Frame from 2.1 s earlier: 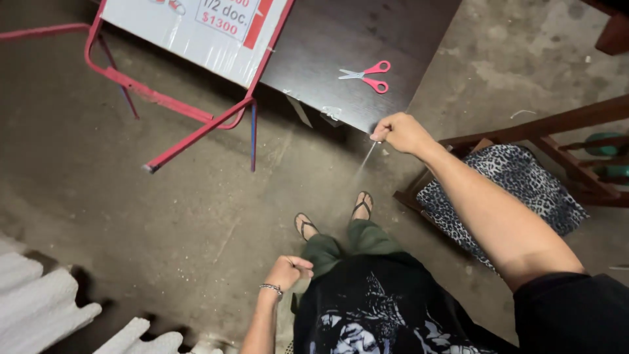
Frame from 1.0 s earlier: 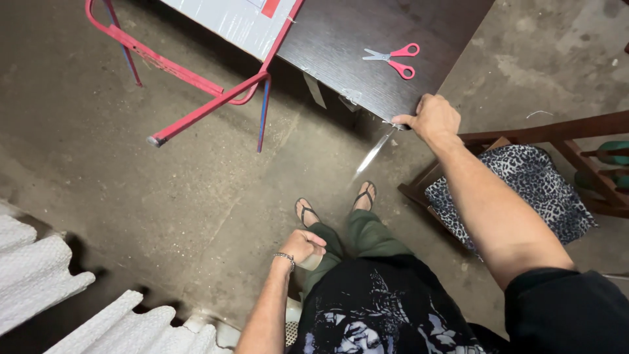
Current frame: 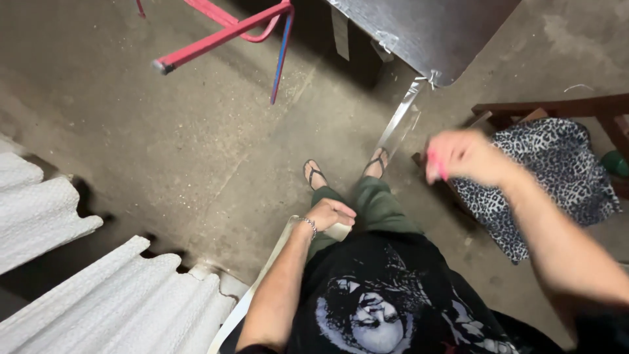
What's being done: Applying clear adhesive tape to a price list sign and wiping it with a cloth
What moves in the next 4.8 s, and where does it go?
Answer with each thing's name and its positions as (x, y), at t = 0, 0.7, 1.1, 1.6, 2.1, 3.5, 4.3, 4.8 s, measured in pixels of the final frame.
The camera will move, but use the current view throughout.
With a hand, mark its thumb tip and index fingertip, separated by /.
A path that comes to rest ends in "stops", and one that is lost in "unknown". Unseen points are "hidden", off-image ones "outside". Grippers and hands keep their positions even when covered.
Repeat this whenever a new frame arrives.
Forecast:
pink-handled scissors: (437, 163) (383, 222) (377, 219) (358, 242) (442, 73) outside stops
roll of clear tape: (337, 230) (344, 233) (342, 233) (315, 248) (280, 232) (501, 100) (499, 76) (492, 80)
strip of clear tape: (385, 138) (392, 136) (389, 139) (427, 80) stops
left hand: (352, 222)/(354, 215) (358, 225)/(358, 213) (356, 224)/(356, 212) (331, 237)/(333, 228) (290, 220)/(292, 214) (507, 77)/(511, 71) (474, 64)/(473, 66) (482, 57)/(468, 53)
right hand: (433, 164)/(436, 165) (388, 236)/(381, 223) (382, 233)/(375, 221) (367, 254)/(359, 239) (421, 104)/(426, 86) (493, 112)/(493, 107) (501, 74)/(491, 70) (494, 79)/(484, 76)

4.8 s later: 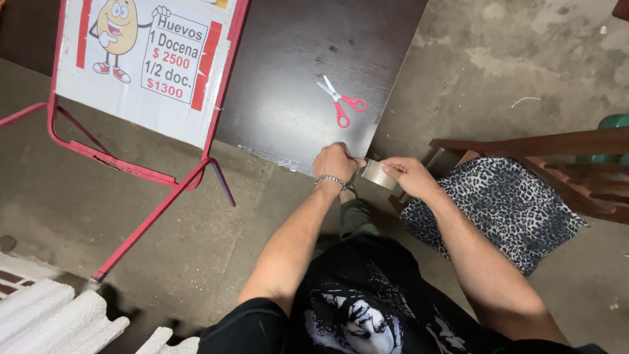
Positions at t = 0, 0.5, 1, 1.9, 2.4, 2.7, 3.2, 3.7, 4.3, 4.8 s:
strip of clear tape: (328, 185) (328, 185) (328, 185) (330, 184) (291, 232) (258, 278) (220, 340) outside (40, 308) outside
left hand: (360, 162)/(351, 159) (354, 174)/(341, 167) (312, 227)/(305, 226) (266, 292)/(260, 290) (251, 276)/(247, 261) (242, 310)/(240, 279) (218, 349)/(220, 346) (194, 352)/(186, 342) (101, 323)/(116, 309) outside
right hand: (383, 169)/(378, 165) (380, 170)/(375, 164) (395, 174)/(396, 168) (337, 184)/(338, 185) (298, 236)/(299, 232) (266, 288)/(266, 283) (229, 347)/(232, 309) outside outside (20, 166)/(22, 165)

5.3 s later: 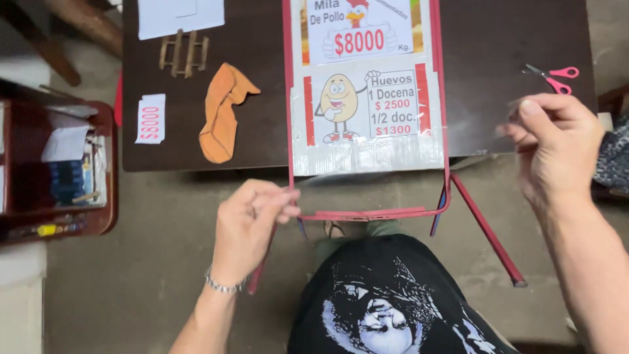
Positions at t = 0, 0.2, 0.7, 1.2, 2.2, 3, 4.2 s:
strip of clear tape: (398, 158) (394, 116) (367, 74) (362, 56) (362, 68) (363, 59) (362, 60)
left hand: (288, 197)/(287, 201) (287, 143)/(290, 144) (296, 81)/(286, 75) (297, 62)/(295, 62) (299, 68)/(301, 75) (302, 63)/(304, 69) (303, 61)/(303, 68)
right hand: (523, 104)/(528, 105) (509, 79)/(510, 80) (441, 55)/(452, 44) (431, 48)/(432, 47) (427, 57)/(427, 59) (427, 48)/(427, 53) (424, 46)/(425, 51)

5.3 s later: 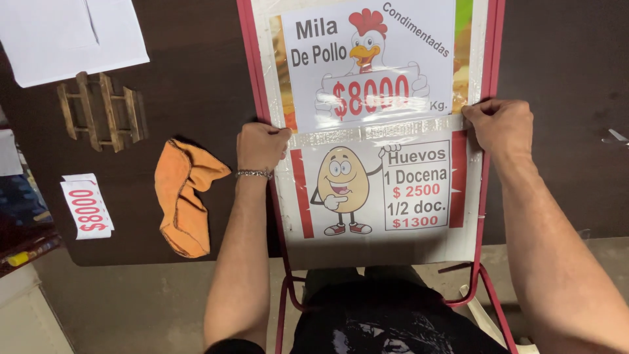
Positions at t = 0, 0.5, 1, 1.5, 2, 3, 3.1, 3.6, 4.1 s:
left hand: (287, 131)/(286, 151) (304, 111)/(283, 99) (365, 133)/(393, 68) (312, 155)/(329, 79) (366, 195)/(365, 125) (455, 203)/(465, 128) (456, 198)/(462, 127) (467, 191)/(463, 120) (466, 187)/(460, 118)
right hand: (467, 110)/(468, 118) (467, 112)/(471, 118) (469, 111)/(470, 119) (468, 111)/(471, 119) (465, 110)/(467, 118) (467, 114)/(466, 115) (466, 115)/(465, 116) (468, 119)/(464, 120) (510, 126)/(522, 112)

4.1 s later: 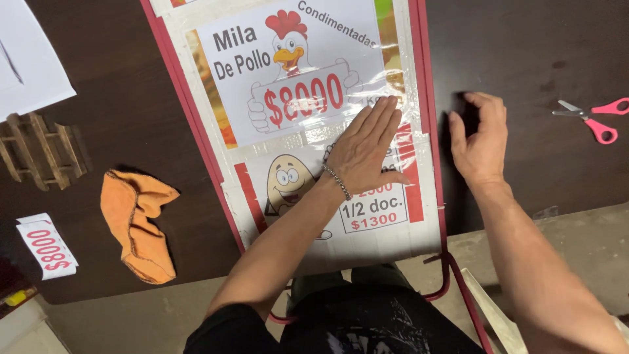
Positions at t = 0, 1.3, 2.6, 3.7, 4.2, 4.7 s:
left hand: (414, 184)/(399, 112) (441, 172)/(397, 109) (439, 189)/(406, 125) (362, 180)/(335, 141) (402, 194)/(378, 141) (354, 195)/(322, 155)
right hand: (452, 113)/(462, 97) (432, 132)/(434, 108) stops

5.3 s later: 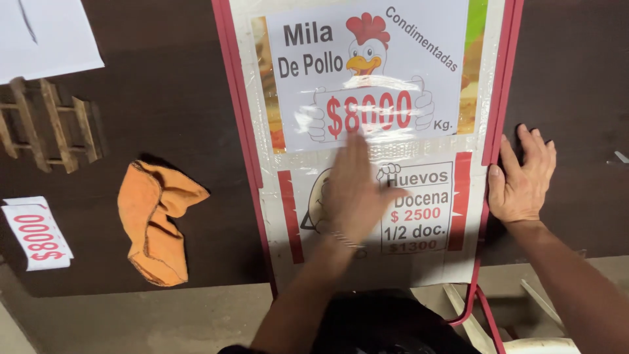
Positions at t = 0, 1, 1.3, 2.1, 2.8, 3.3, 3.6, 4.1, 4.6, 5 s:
orange cloth: (156, 220) (156, 220) (156, 220) (150, 214) (288, 240) (352, 175) (346, 176) (328, 187) (313, 189) (357, 192)
left hand: (413, 192)/(367, 135) (350, 189)/(306, 155) (390, 178)/(338, 141) (159, 205)/(127, 196) (261, 230)/(260, 246) (373, 172)/(343, 148) (333, 173)/(336, 151) (312, 183)/(317, 159) (308, 183)/(311, 164) (346, 179)/(362, 157)

